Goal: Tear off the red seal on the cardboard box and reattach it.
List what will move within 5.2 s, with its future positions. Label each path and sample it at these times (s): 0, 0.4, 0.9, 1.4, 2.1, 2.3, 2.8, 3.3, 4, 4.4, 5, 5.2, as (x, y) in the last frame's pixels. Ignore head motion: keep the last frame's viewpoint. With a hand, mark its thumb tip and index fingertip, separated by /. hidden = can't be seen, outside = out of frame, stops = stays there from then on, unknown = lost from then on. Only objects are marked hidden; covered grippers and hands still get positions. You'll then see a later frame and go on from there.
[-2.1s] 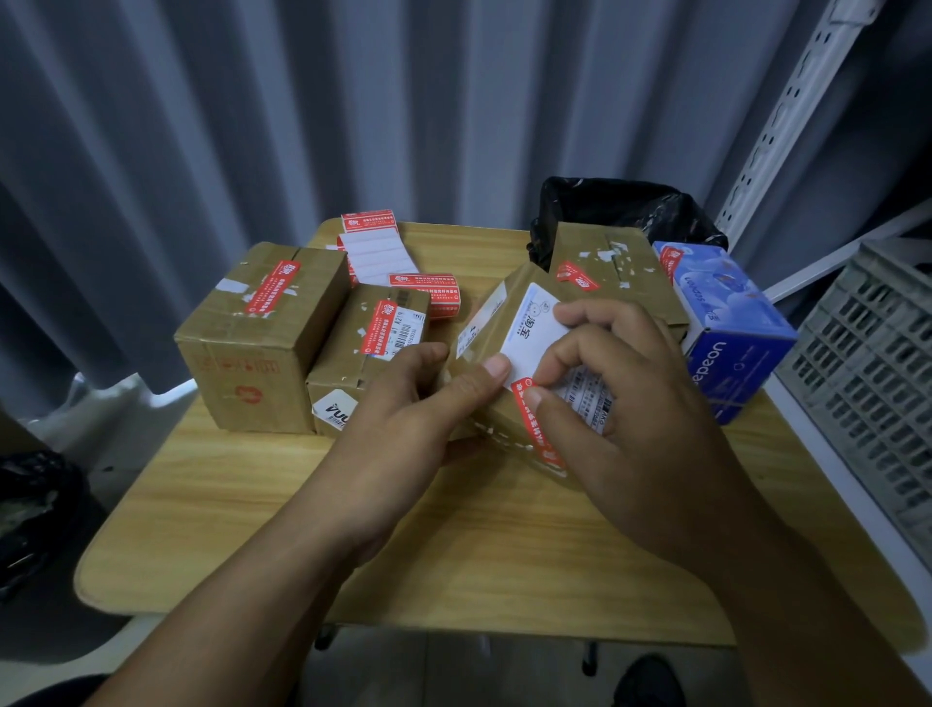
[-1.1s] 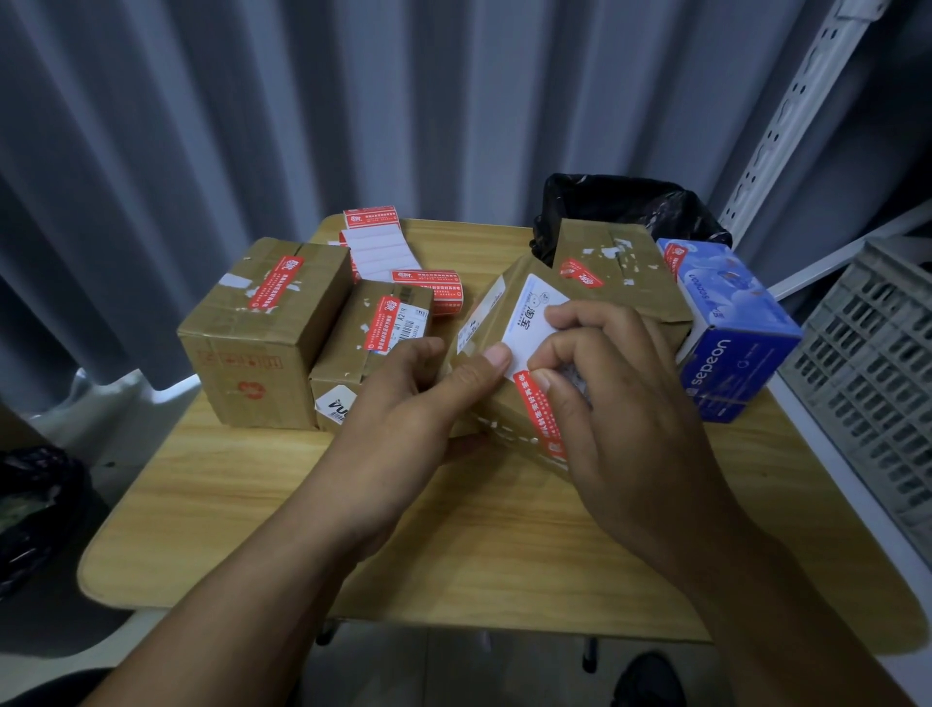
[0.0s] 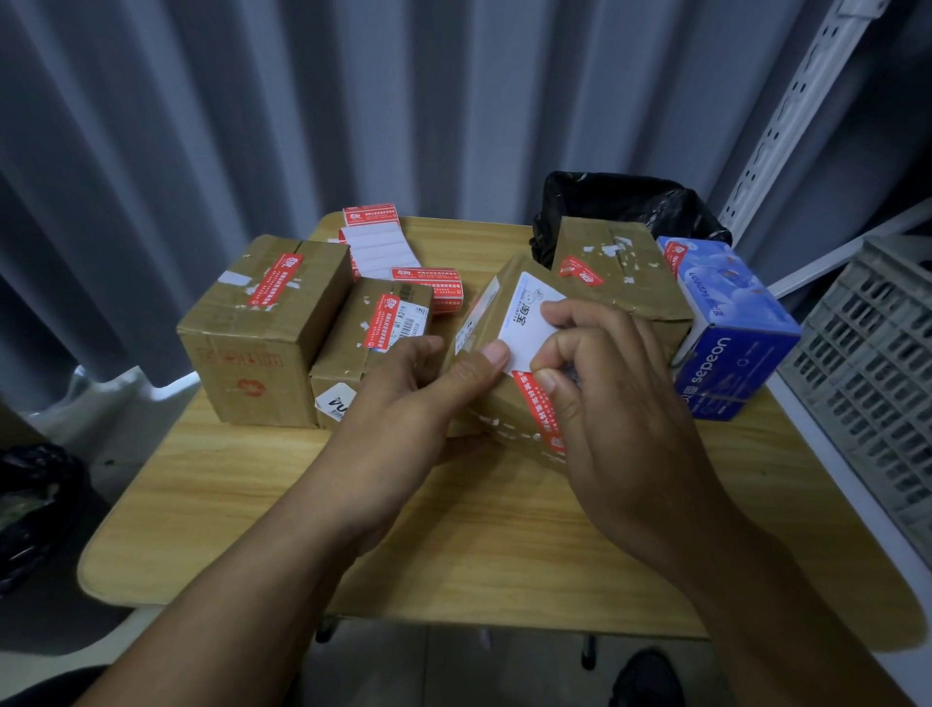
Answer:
brown SPENNY cardboard box: (539, 364) (538, 364) (538, 364) (538, 360) (537, 358) (533, 355) (526, 401) (531, 401) (527, 390) (519, 401) stops
red seal sticker: (540, 411) (541, 412) (540, 412) (534, 401) (540, 408) (543, 405) (545, 373) (577, 348) (577, 338) (578, 333) (600, 325) (611, 309)
left hand: (498, 351)/(464, 341) (500, 352)/(464, 343) (499, 354)/(463, 346) (500, 350)/(462, 340) (498, 349)/(465, 339) (495, 337)/(467, 341) (477, 318)/(488, 319) (498, 342)/(486, 319) (499, 329)/(475, 325) (492, 324)/(466, 340) (489, 327)/(456, 354) (493, 328)/(447, 371)
right hand: (552, 367)/(545, 366) (551, 369)/(546, 366) (552, 369)/(543, 366) (534, 380)/(527, 339) (549, 366)/(539, 368) (558, 362)/(538, 362) (547, 379)/(546, 323) (566, 376)/(588, 289) (568, 370)/(583, 278) (578, 360)/(594, 278) (617, 324)/(637, 256) (617, 321)/(651, 251)

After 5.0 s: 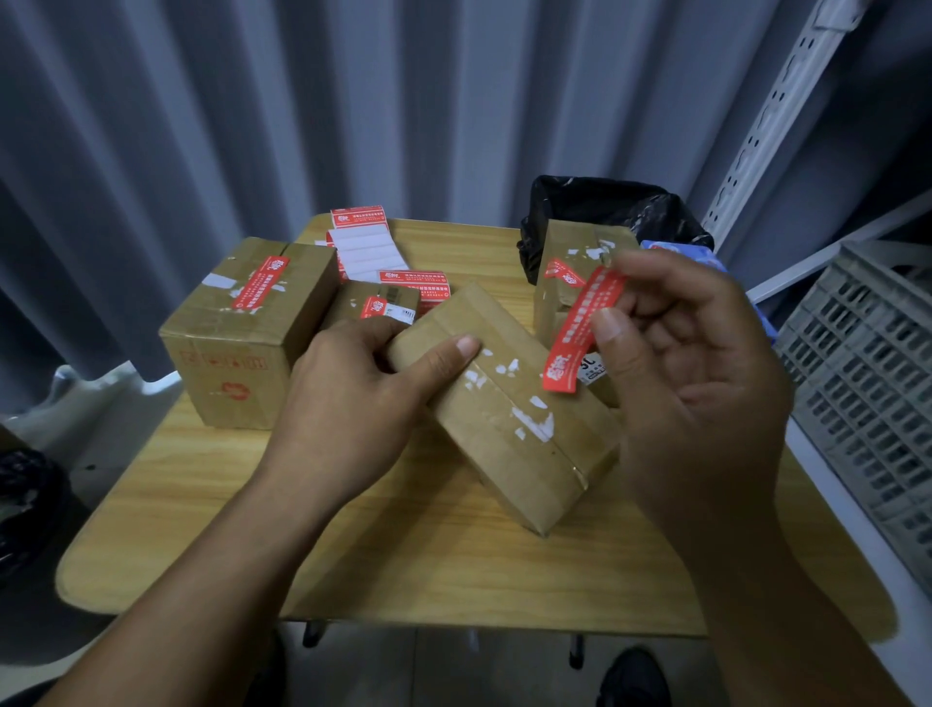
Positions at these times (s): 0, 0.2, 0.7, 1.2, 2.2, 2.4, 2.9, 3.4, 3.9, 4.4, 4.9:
brown SPENNY cardboard box: (505, 405) (505, 408) (509, 437) (517, 442) (519, 449) stops
red seal sticker: (581, 329) (592, 313) (581, 316) (573, 307) (575, 286) (571, 281) (536, 303) (548, 328) (523, 372) (520, 382) (519, 385)
red seal sticker: hidden hidden (480, 509) (515, 522) stops
left hand: (473, 331)/(441, 357) (478, 332)/(432, 374) (485, 350)/(428, 354) (492, 353)/(424, 339) (529, 322)/(515, 347) (512, 305)/(505, 335) (488, 315)/(480, 334) (495, 330)/(495, 339) (470, 351)/(464, 372) (471, 356)/(460, 383) (474, 359)/(461, 388)
right hand: (598, 328)/(616, 262) (598, 325)/(629, 257) (574, 352)/(616, 267) (580, 343)/(611, 269) (583, 343)/(619, 263) (583, 344)/(614, 266) (626, 310)/(641, 282) (603, 325)/(611, 331) (566, 361)/(572, 379) (559, 370)/(569, 385) (556, 378)/(569, 389)

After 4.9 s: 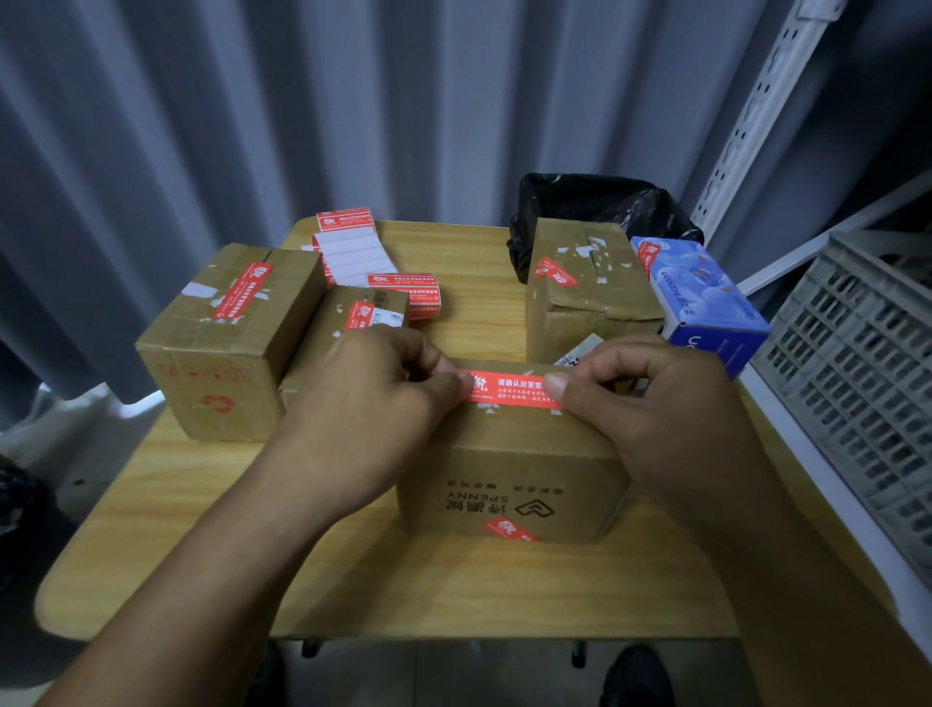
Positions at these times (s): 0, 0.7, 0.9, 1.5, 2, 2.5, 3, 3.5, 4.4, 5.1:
red seal sticker: (511, 389) (513, 398) (513, 405) (512, 409) (514, 410) (516, 406) (515, 408) (517, 407) (509, 405) (505, 404)
left hand: (464, 364)/(452, 394) (468, 383)/(452, 405) (468, 388)/(453, 410) (466, 391)/(453, 410) (463, 393)/(447, 412) (464, 386)/(448, 410) stops
right hand: (548, 380)/(562, 392) (547, 395)/(568, 402) (547, 402)/(566, 407) (541, 405)/(568, 410) (542, 406)/(585, 366) (591, 377)/(581, 359) (498, 456)/(515, 407) (484, 461)/(508, 391) (502, 452)/(542, 400) (447, 480)/(494, 394)

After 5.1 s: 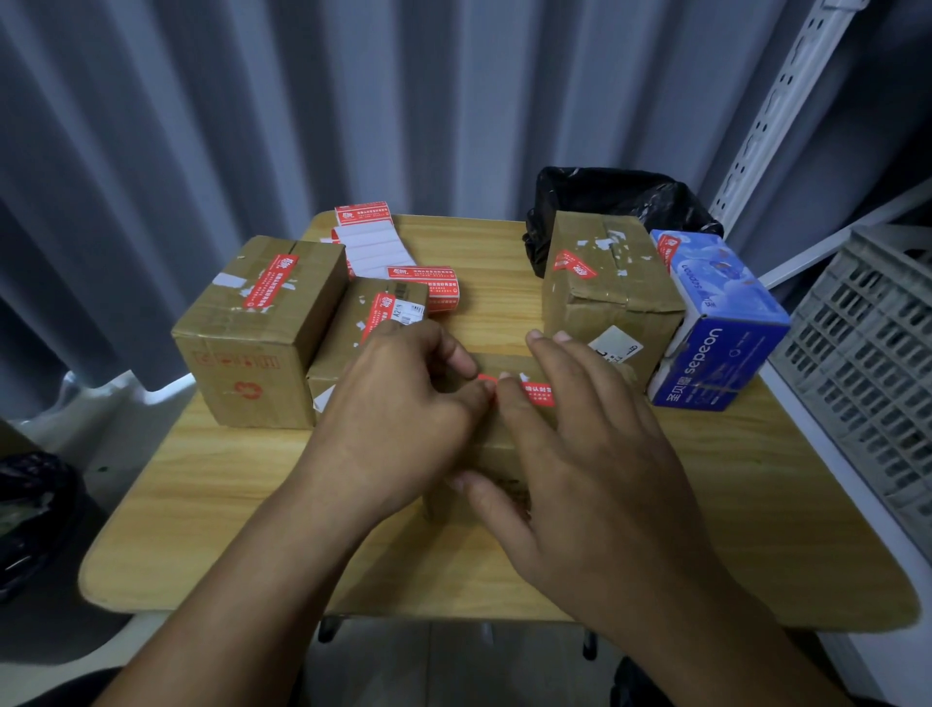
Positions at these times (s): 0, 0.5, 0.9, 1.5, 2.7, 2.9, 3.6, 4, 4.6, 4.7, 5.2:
brown SPENNY cardboard box: (521, 440) (521, 440) (521, 440) (521, 440) (521, 440) (541, 441) (547, 429) (559, 413) (546, 423) (545, 424) (540, 417)
red seal sticker: (530, 392) (525, 391) (521, 392) (530, 390) (543, 385) (543, 385) (542, 345) hidden hidden hidden hidden
red seal sticker: (535, 521) (535, 521) (535, 521) (535, 521) (535, 521) (535, 521) (554, 504) (581, 472) (577, 450) (578, 449) (560, 433)
left hand: (492, 376)/(473, 376) (467, 386)/(465, 358) (461, 393)/(467, 358) (503, 363)/(466, 354) (494, 382)/(491, 359) (518, 456)/(505, 372) (515, 380)/(471, 327) (519, 385)/(479, 331) (510, 388)/(498, 352) (521, 406)/(508, 353) (521, 479)/(535, 374)
right hand: (473, 465)/(517, 383) (461, 475)/(505, 386) (456, 493)/(489, 385) (541, 354)/(578, 303) (608, 378)/(594, 331) (558, 449)/(547, 374) (595, 408)/(625, 333) (612, 359)/(611, 381) (601, 383)/(602, 348) (600, 386)/(585, 360) (550, 431)/(529, 404)

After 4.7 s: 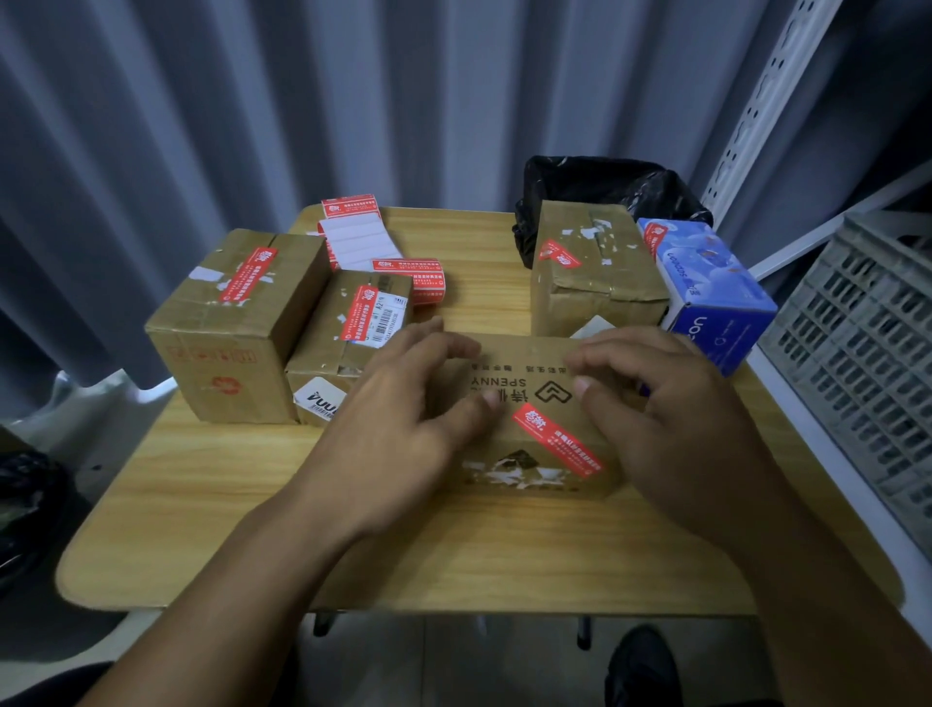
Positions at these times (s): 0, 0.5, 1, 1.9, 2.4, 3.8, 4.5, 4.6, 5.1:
brown SPENNY cardboard box: (524, 415) (520, 408) (515, 408) (518, 410) (525, 413) (556, 399) stops
red seal sticker: (558, 440) (540, 424) (540, 435) (553, 434) (562, 442) (568, 349) stops
left hand: (498, 397)/(487, 344) (501, 471)/(515, 365) (508, 473)/(511, 354) (503, 472)/(514, 373) (508, 458)/(518, 372) (536, 503)/(529, 329) (531, 491)/(521, 312) (534, 491)/(519, 311) (535, 484)/(512, 304)
right hand: (580, 376)/(566, 350) (528, 422)/(510, 396) (528, 401)/(520, 406) (564, 405)/(549, 341) (556, 428)/(559, 425) (573, 350)/(575, 342) (585, 335)/(578, 300) (598, 328)/(591, 282) (582, 353)/(580, 338)

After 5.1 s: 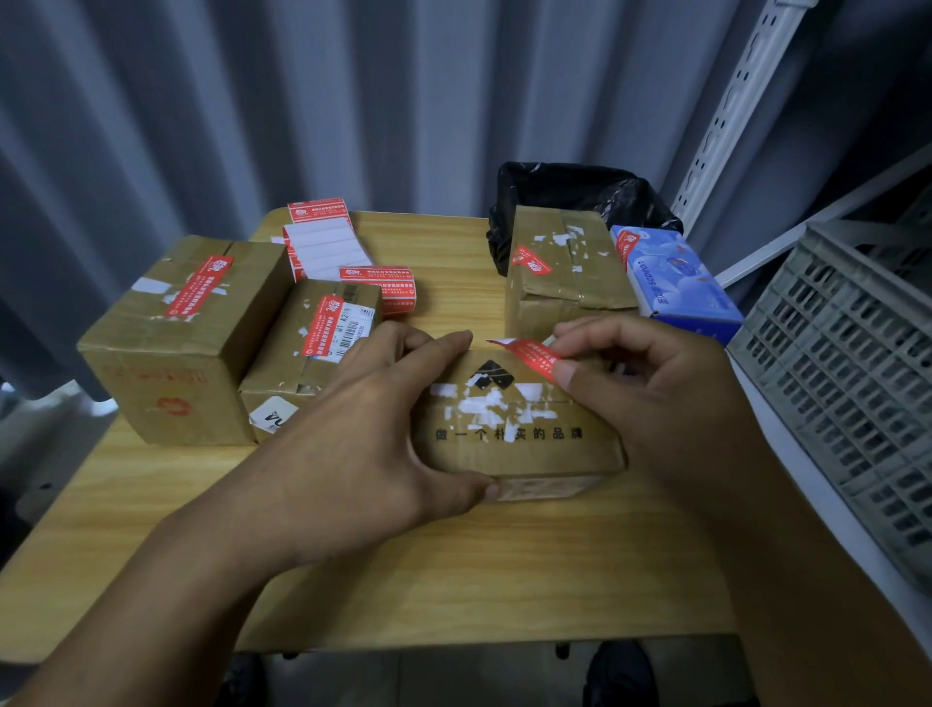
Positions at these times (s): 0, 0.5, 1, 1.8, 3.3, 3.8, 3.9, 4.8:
brown SPENNY cardboard box: (518, 420) (513, 420) (516, 422) (495, 423) stops
red seal sticker: (536, 359) (543, 362) (570, 332) (532, 325) (503, 377) stops
left hand: (503, 515)/(481, 319) (509, 513)/(482, 317) (507, 499)/(471, 309) (483, 375)/(443, 292) (464, 362)/(443, 391) (456, 361)/(434, 396) (454, 364)/(431, 398) (452, 359)/(429, 373)
right hand: (553, 370)/(551, 355) (558, 350)/(550, 350) (586, 327)/(580, 321) (566, 327)/(549, 310) (525, 356)/(530, 334) (524, 363)/(534, 339) stops

